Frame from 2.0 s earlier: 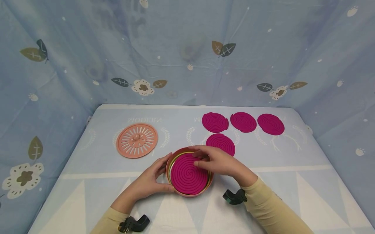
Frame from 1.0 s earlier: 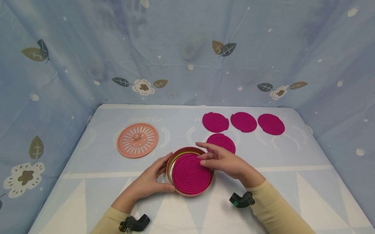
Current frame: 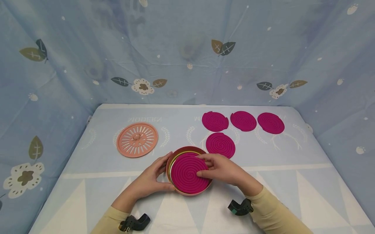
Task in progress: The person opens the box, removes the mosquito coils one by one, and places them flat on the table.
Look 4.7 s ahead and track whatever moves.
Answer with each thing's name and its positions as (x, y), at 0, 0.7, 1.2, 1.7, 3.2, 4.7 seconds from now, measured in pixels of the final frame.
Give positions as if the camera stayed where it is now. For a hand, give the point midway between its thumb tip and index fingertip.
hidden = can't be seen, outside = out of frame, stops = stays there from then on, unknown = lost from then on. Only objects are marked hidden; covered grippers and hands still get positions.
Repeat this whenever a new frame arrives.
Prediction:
magenta spiral mosquito coil: (190, 174) (191, 172) (199, 164) (210, 159) (241, 153) (256, 147)
right hand: (193, 168) (196, 172) (205, 165) (216, 159) (250, 149) (266, 145)

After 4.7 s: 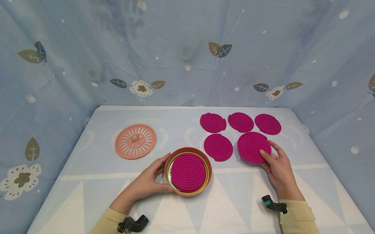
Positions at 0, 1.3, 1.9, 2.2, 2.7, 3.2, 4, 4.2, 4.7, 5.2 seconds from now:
right hand: (264, 146) (264, 147) (269, 147) (272, 147) (273, 147) (272, 147) (271, 146) (270, 145) (254, 146) (235, 147)

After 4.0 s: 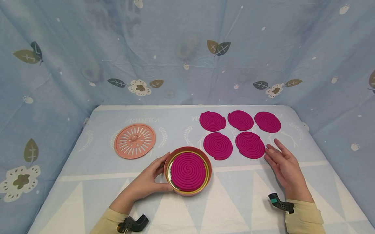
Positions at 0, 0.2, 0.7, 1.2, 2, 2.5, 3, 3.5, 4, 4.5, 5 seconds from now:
right hand: (271, 144) (269, 144) (253, 144) (235, 146) (211, 149) (196, 154) (183, 158) (179, 159) (179, 159) (180, 160) (183, 155)

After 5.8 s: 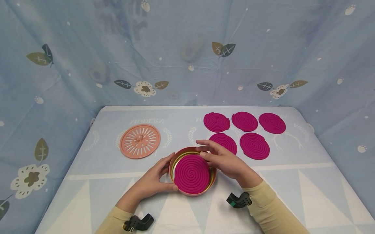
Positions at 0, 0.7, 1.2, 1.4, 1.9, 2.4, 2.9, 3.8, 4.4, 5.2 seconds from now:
magenta spiral mosquito coil: (192, 174) (192, 174) (192, 174) (192, 174) (192, 174) (193, 174) (193, 172) (208, 164) (224, 156) (252, 146)
right hand: (197, 149) (202, 152) (204, 153) (204, 154) (201, 160) (198, 164) (200, 163) (217, 155) (235, 150) (265, 144)

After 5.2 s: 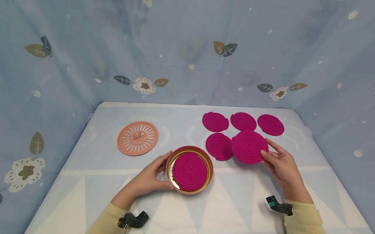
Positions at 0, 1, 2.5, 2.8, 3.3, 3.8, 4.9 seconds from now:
magenta spiral mosquito coil: (250, 147) (278, 146) (287, 149) stops
right hand: (263, 145) (291, 149) (305, 156) (307, 158) (312, 159) (313, 158) (313, 153)

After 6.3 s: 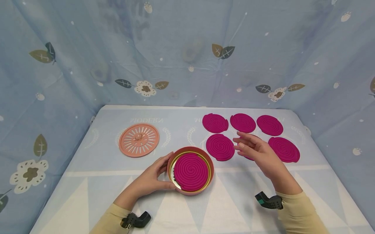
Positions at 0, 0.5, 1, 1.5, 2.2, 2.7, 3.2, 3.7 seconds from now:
right hand: (236, 140) (221, 144) (206, 149) (194, 154) (183, 156) (185, 155) (187, 152) (191, 149)

